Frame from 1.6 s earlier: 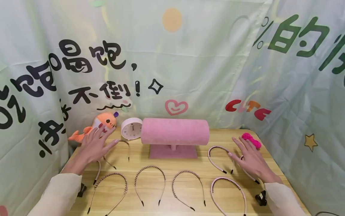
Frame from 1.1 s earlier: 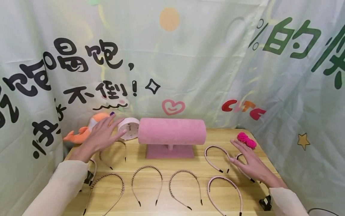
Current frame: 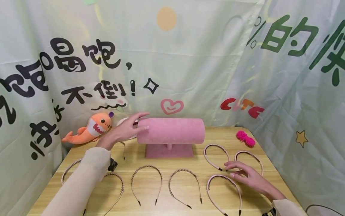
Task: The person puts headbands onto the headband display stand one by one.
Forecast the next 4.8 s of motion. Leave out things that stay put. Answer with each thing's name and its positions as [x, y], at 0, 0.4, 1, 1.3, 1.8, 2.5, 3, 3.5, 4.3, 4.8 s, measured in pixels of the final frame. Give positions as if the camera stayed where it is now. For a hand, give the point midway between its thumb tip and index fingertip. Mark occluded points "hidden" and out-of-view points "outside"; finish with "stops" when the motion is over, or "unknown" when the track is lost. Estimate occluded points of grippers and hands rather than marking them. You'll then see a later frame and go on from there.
pale pink headband with dark teeth: [224, 194] [224, 194] [224, 194] [224, 194] [224, 192] [226, 189] [228, 188] [229, 188] [229, 186] [230, 178]
right hand: [232, 173] [231, 180] [229, 181] [228, 181] [230, 178] [233, 176] [233, 173] [234, 171] [235, 171] [239, 164]

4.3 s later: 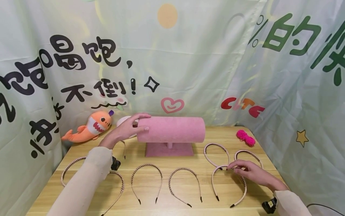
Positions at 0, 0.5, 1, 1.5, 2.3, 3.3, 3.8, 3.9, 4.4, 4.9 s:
pale pink headband with dark teeth: [229, 185] [230, 177] [230, 157] [222, 140] [209, 128] [202, 129] [199, 129] [199, 129] [192, 129] [187, 130]
right hand: [235, 170] [240, 164] [244, 150] [236, 135] [217, 124] [206, 123] [204, 124] [203, 124] [196, 124] [190, 124]

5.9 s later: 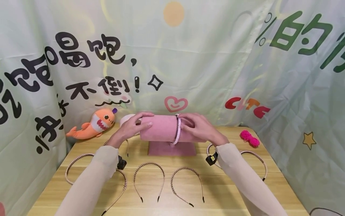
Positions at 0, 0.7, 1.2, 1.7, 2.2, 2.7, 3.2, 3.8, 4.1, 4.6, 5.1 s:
pink and brown braided headband: [188, 186] [188, 186] [188, 186] [188, 186] [188, 186] [188, 186] [188, 185] [194, 183] [194, 183] stops
right hand: [181, 123] [174, 121] [187, 123] [196, 143] [191, 160] [191, 169] [190, 174] [191, 170] [193, 170] [197, 168] [199, 167]

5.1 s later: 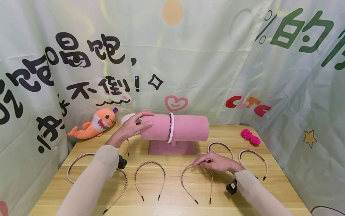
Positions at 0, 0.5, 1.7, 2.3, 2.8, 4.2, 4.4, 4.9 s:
pink and brown braided headband: [197, 183] [196, 183] [202, 178] [207, 172] [216, 158] [210, 129] [207, 127] [205, 128]
right hand: [200, 166] [201, 166] [211, 162] [217, 159] [227, 148] [217, 125] [213, 123] [208, 121]

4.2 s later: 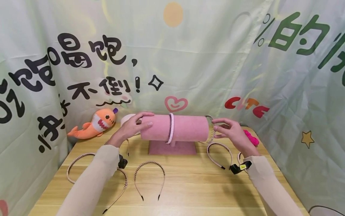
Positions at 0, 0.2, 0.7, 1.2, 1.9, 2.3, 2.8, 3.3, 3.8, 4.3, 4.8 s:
pink and brown braided headband: [210, 129] [207, 127] [205, 128] [205, 128] [199, 128] [192, 128] [187, 128] [182, 128] [177, 128] stops
right hand: [216, 125] [213, 123] [208, 121] [209, 123] [204, 123] [196, 123] [191, 122] [186, 123] [181, 123] [180, 122] [192, 118]

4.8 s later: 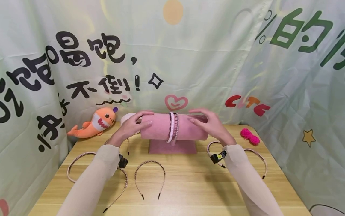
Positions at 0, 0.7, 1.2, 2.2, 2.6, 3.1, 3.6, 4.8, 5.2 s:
pale pink headband with dark teeth: [219, 154] [219, 154] [219, 154] [220, 154] [221, 155] [222, 157] [222, 160] [218, 151] [217, 148]
right hand: [192, 117] [217, 122] [223, 135] [222, 145] [223, 144] [227, 146] [229, 148] [232, 145] [230, 142]

